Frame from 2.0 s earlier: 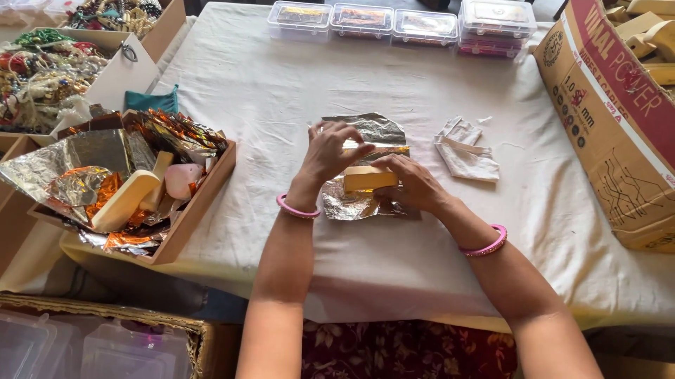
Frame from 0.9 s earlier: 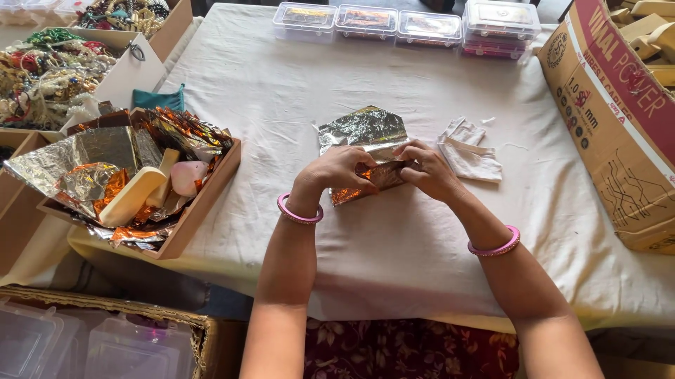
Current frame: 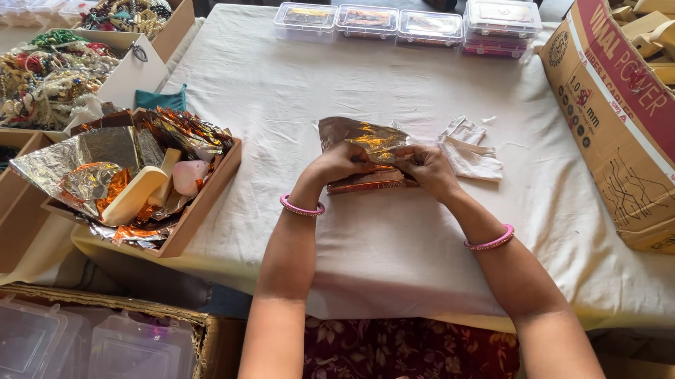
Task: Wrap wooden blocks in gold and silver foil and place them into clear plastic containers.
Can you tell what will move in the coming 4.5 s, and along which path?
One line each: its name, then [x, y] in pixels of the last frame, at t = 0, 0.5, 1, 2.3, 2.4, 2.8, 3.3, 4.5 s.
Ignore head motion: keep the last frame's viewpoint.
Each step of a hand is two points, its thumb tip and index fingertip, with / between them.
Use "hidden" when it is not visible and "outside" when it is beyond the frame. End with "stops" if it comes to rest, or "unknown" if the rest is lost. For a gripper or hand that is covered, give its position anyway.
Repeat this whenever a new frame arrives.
copper and silver foil sheet: [365, 155] [366, 151] [382, 156] stops
left hand: [371, 169]/[365, 167] [373, 170]/[372, 168] [375, 202]/[378, 180] [390, 186]/[378, 177] [394, 185]/[382, 175] [388, 175]/[376, 165] [383, 179]/[373, 167] [386, 177]/[376, 158]
right hand: [397, 160]/[393, 156] [380, 182]/[379, 168] [388, 196]/[395, 179] [389, 184]/[385, 174] [389, 183]/[386, 173] [392, 168]/[387, 170] [385, 193]/[387, 173] [395, 173]/[390, 157]

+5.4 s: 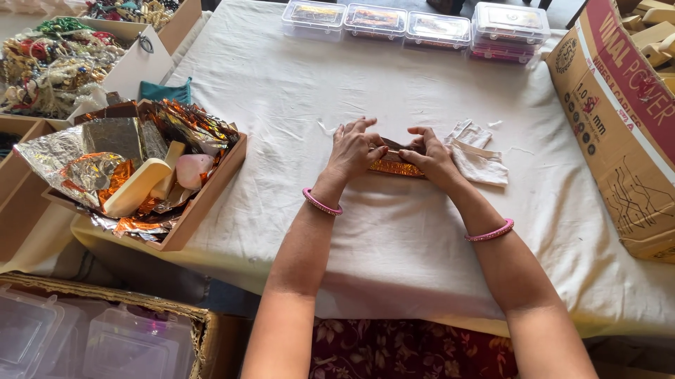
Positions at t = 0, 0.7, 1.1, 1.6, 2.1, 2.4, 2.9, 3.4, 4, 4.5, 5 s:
copper and silver foil sheet: [391, 161] [387, 163] [389, 163] [387, 159] [388, 157] [389, 158] [387, 155] [392, 150] [396, 190] [386, 233] [372, 233]
clear plastic container with gold-wrapped block: [314, 20] [314, 20] [314, 20] [314, 20] [314, 20] [314, 20] [314, 20] [314, 20] [314, 20] [314, 20] [283, 5]
left hand: [386, 150]/[383, 147] [385, 151]/[376, 132] [380, 152]/[377, 150] [379, 148]/[379, 147] [383, 167]/[380, 148] [384, 166]/[379, 151] [382, 166]/[378, 147] [388, 162]/[383, 143] [377, 131]/[364, 136] [313, 105]/[306, 109] [270, 83]/[273, 91]
right hand: [403, 152]/[409, 134] [404, 155]/[402, 152] [396, 163]/[400, 143] [394, 169]/[395, 150] [398, 162]/[399, 146] [401, 165]/[399, 146] [399, 166]/[396, 144] [402, 157]/[399, 140] [415, 195]/[411, 182] [403, 242]/[395, 224] [387, 239]/[380, 223]

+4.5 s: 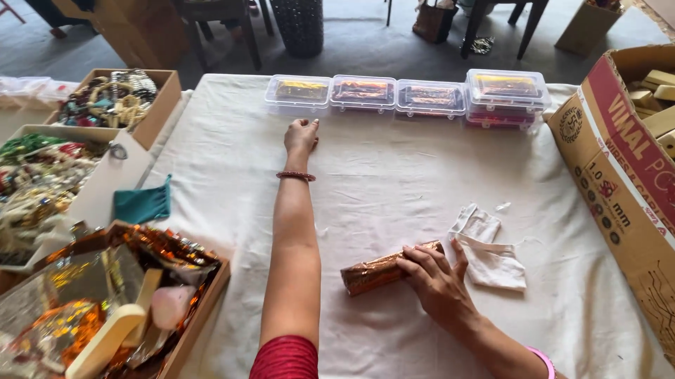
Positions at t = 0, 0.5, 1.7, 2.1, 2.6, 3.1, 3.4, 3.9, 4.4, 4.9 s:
copper and silver foil sheet: [390, 267] [375, 271] [371, 179] [373, 177] [367, 130] [365, 126] [371, 132] [366, 128] [366, 127] [357, 127]
clear plastic container with gold-wrapped block: [298, 95] [270, 84] [368, 114] [351, 115] [320, 103] [333, 110] [350, 114] [345, 114] [350, 113] [336, 113]
left hand: [317, 120]/[309, 124] [272, 102]/[275, 109] [344, 150]/[347, 106] [338, 108]/[323, 92] [319, 110]/[327, 89] [354, 119]/[339, 101] [353, 126]/[345, 116] [344, 118]/[339, 115] [348, 122]/[340, 131] [336, 114]/[327, 107]
right hand: [407, 276]/[399, 259] [390, 276]/[383, 261] [382, 185]/[376, 172] [384, 183]/[379, 170] [381, 139]/[381, 123] [374, 125]/[368, 115] [379, 120]/[379, 123] [383, 124]/[391, 120] [379, 126]/[389, 132] [370, 139]/[376, 115]

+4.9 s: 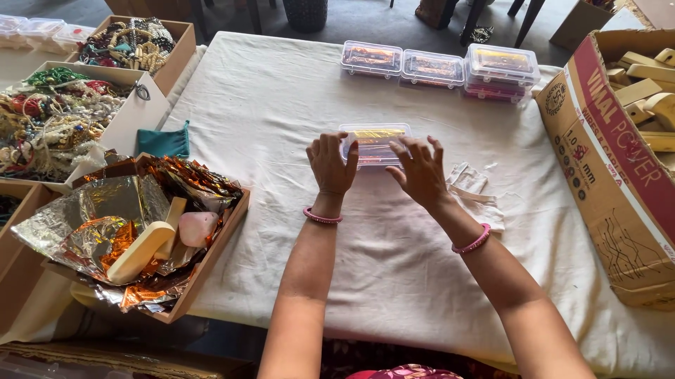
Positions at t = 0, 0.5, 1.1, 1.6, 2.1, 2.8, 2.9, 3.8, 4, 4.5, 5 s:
copper and silver foil sheet: [376, 155] [381, 146] [403, 93] [420, 67] [435, 45] [437, 54] stops
clear plastic container with gold-wrapped block: [376, 145] [382, 141] [403, 89] [428, 44] [435, 41] [437, 52] stops
left hand: [356, 142]/[345, 134] [386, 168]/[361, 129] [393, 167]/[367, 121] [399, 182]/[385, 138] [400, 178]/[384, 139] [387, 178]/[368, 156] [390, 177]/[372, 157] [391, 177]/[375, 155] [391, 174]/[377, 152] stops
right hand: [388, 167]/[396, 143] [392, 162]/[391, 152] [409, 118]/[407, 100] [429, 52]/[439, 52] [438, 55]/[442, 54] outside outside outside outside outside outside

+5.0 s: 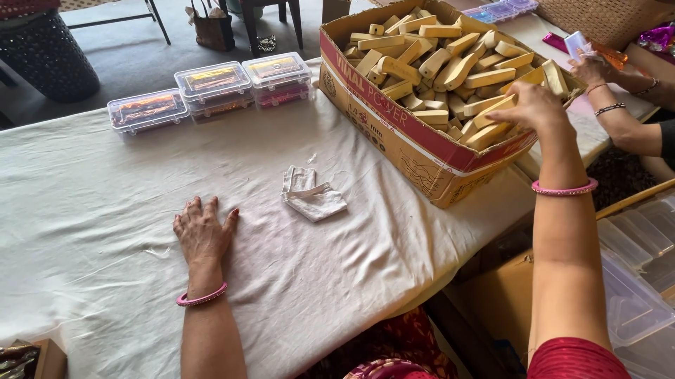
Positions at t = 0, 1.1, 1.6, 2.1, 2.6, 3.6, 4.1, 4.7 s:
small white cloth: [312, 196] [312, 196] [312, 196] [312, 196] [276, 182] [258, 180] [247, 178] [226, 213]
plain wooden block: [496, 109] [505, 110] [549, 89] [225, 217] [207, 288] stops
rounded wooden block: [488, 134] [500, 139] [510, 130] [229, 195] [211, 193] [247, 213] [242, 207] [227, 200]
left hand: [239, 210]/[214, 197] [239, 210]/[219, 199] [238, 207]/[219, 196] [227, 195]/[219, 179] [190, 195]/[173, 180] [237, 198]/[249, 184] [228, 199]/[236, 181] [203, 200]/[225, 183]
right hand: [489, 115]/[514, 94] [495, 129]/[516, 111] [537, 128]/[543, 100] [244, 210]/[257, 185] [280, 180]/[277, 174] [237, 215]/[233, 177] [247, 201]/[232, 197] [235, 232]/[219, 225]

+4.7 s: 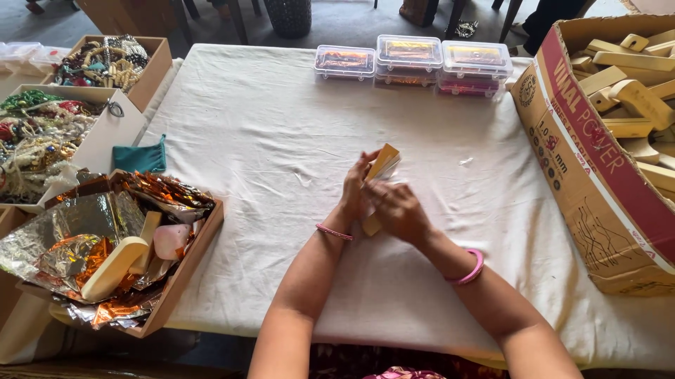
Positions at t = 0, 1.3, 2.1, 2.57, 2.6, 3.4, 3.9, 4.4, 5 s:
small white cloth: [386, 174] [371, 185] [401, 176] [380, 184] [374, 191] [408, 169] [380, 183] [376, 185] [409, 163]
rounded wooden block: [381, 165] [381, 164] [388, 176] [382, 175] [382, 173] [382, 178] [383, 177] [389, 177] [384, 181]
left hand: [365, 156]/[387, 150] [371, 164]/[381, 147] [391, 170]/[396, 158] [358, 156]/[387, 155] [354, 155]/[384, 155] [378, 167]/[391, 161] [369, 156]/[390, 156] [357, 156]/[391, 158] [379, 165]/[392, 160]
right hand: [381, 193]/[372, 181] [398, 187]/[390, 168] [410, 175]/[406, 162] [392, 186]/[385, 173] [386, 192]/[375, 181] [409, 172]/[412, 169] [388, 188]/[392, 188] [377, 198]/[374, 193] [403, 174]/[404, 169]

